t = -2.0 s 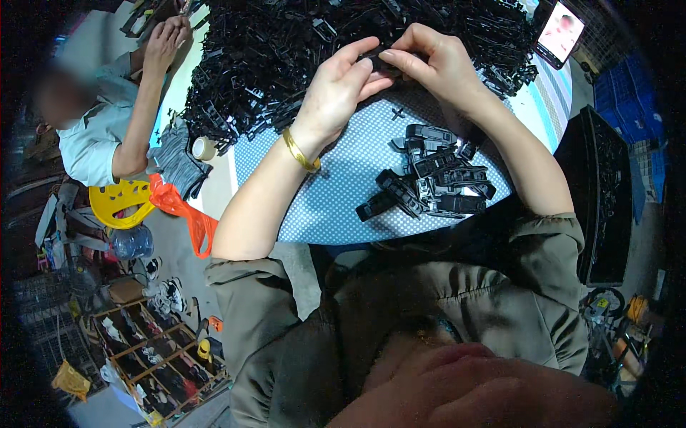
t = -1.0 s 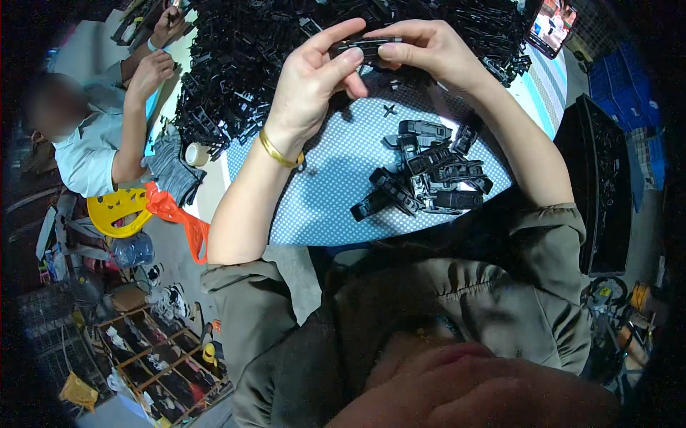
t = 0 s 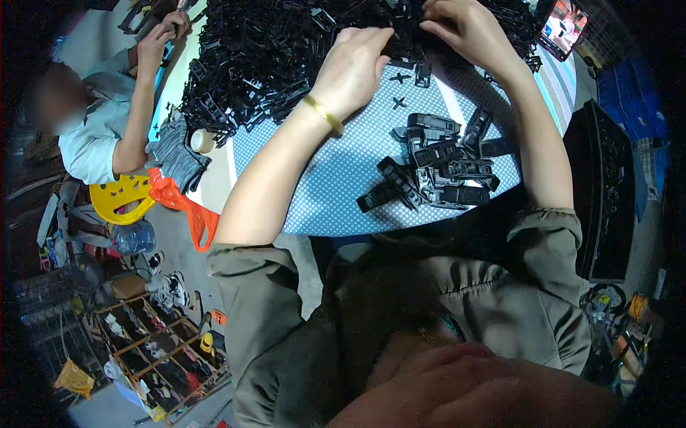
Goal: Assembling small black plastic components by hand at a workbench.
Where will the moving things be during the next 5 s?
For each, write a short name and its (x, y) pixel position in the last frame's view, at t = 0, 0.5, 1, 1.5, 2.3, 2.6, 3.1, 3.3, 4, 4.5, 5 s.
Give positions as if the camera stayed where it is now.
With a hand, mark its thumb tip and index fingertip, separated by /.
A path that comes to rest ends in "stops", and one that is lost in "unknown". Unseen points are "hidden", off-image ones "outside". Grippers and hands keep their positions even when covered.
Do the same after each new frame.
black plastic buckle assembly: hidden (353, 13) (368, 35) (377, 55) (345, 11) (337, 21) (373, 56) (365, 53) (362, 55) (373, 34) (420, 134)
black plastic rectangular frame: hidden (359, 87) (359, 87) (359, 87) (359, 87) (354, 90) (378, 41) hidden hidden hidden hidden
left hand: (388, 57)/(392, 38) (350, 25)/(350, 14) (340, 33)/(349, 27) (357, 45)/(373, 43) (318, 14)/(331, 6) (301, 21)/(324, 12) (355, 43)/(373, 45) (350, 42)/(370, 43) (370, 52)/(379, 43) (367, 41)/(363, 10) (430, 148)/(446, 135)
right hand: (434, 36)/(432, 22) (408, 82)/(419, 63) (416, 69)/(420, 55) (404, 56)/(392, 42) (386, 45)/(377, 23) (374, 91)/(358, 79) (401, 38)/(384, 23) (390, 60)/(371, 42) (387, 64)/(355, 37) (397, 39)/(383, 29) (399, 49)/(413, 33)

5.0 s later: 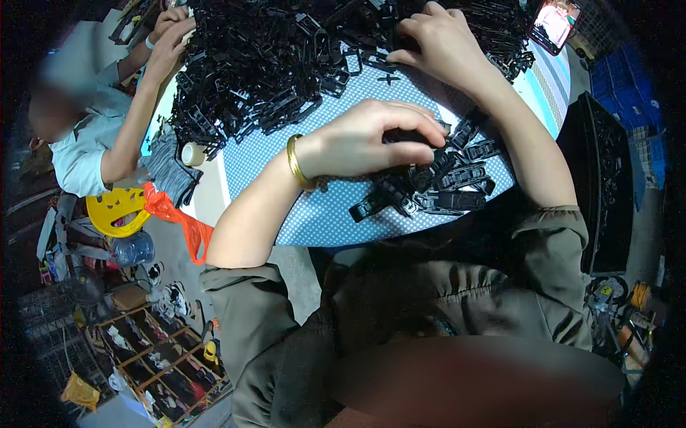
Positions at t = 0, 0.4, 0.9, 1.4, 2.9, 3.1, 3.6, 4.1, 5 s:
black plastic buckle assembly: (413, 139) (443, 167) stops
black plastic buckle assembly: hidden hidden (366, 45) (371, 56) (368, 51) (365, 53) (318, 24) (328, 26) (376, 51)
left hand: (424, 153)/(440, 138) (339, 41)/(351, 38) (342, 39)/(356, 33) (348, 54)/(362, 46) (349, 46)/(359, 38) (354, 48)/(361, 33) (290, 25)/(300, 17) (298, 31)/(308, 22) (347, 52)/(356, 40)
right hand: (388, 52)/(401, 34) (425, 38)/(423, 24) outside (451, 64)/(437, 33) (396, 43)/(378, 27) (377, 56)/(365, 41) (400, 49)/(392, 38) (408, 20)/outside (388, 57)/(372, 32)

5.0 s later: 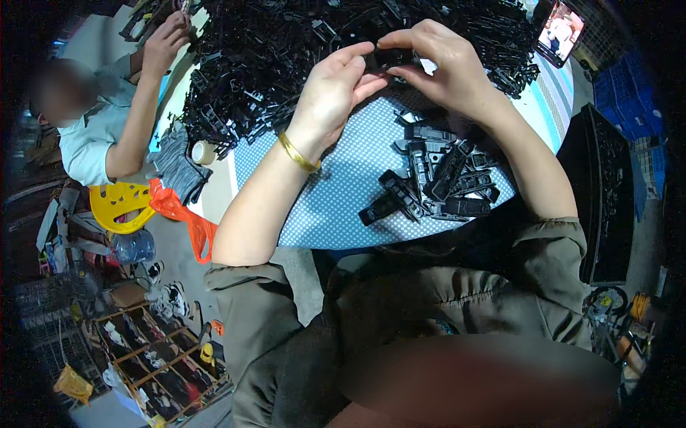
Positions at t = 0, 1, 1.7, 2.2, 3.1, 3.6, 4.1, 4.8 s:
black plastic buckle assembly: (388, 59) (428, 140) (395, 131) stops
black plastic buckle assembly: hidden hidden (372, 43) (380, 55) (376, 48) (375, 57) (383, 55) (391, 58)
left hand: (361, 59)/(369, 48) (424, 152)/(441, 131) (356, 44)/(359, 36) (385, 73)/(381, 52) (365, 45)/(362, 35) (361, 49)/(359, 54) (368, 49)/(370, 39) (365, 53)/(378, 49)
right hand: (400, 66)/(386, 41) (416, 68)/(420, 47) (397, 46)/(393, 23) (401, 46)/(399, 32) (392, 50)/(395, 41) (390, 71)/(384, 49) (396, 58)/(388, 40) (463, 71)/(451, 56)

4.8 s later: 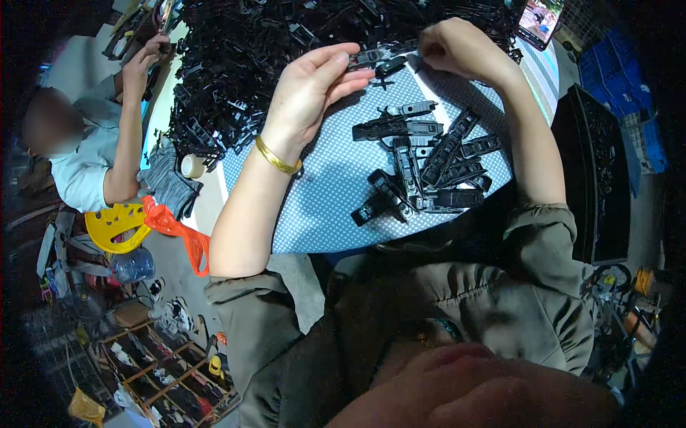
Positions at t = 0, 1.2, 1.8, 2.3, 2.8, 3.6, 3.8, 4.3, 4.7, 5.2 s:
black plastic buckle assembly: (368, 57) (353, 53) (340, 42) (366, 80) (366, 58) (363, 64) (359, 59) (403, 130) (409, 133) (409, 133)
left hand: (341, 54)/(354, 48) (342, 58)/(340, 44) (317, 43)/(327, 33) (344, 67)/(357, 66) (334, 60)/(351, 56) (358, 65)/(359, 51) (357, 64)/(353, 41) (415, 140)/(423, 121) (342, 66)/(345, 27) (355, 71)/(355, 55)
right hand: (442, 63)/(429, 49) (375, 58)/(371, 33) (395, 66)/(386, 50) (370, 65)/(370, 44) (370, 62)/(355, 30) (369, 76)/(339, 32) (375, 69)/(363, 51) (350, 25)/(335, 4) (350, 55)/(343, 19) (451, 34)/(459, 21)

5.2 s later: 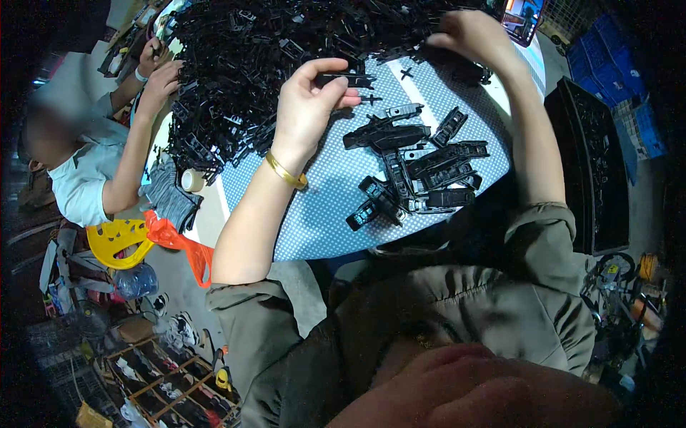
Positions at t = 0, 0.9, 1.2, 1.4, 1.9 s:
black plastic buckle assembly: (346, 80) (341, 60) (345, 66) (345, 68) (349, 73)
left hand: (344, 82)/(343, 65) (322, 72)/(321, 58) (330, 73)/(331, 57) (332, 75)/(335, 59) (347, 77)/(341, 58)
right hand: (435, 38)/(443, 24) (377, 42)/(380, 39) (365, 60)/(371, 56) (366, 59)/(373, 56) (363, 70)/(374, 63)

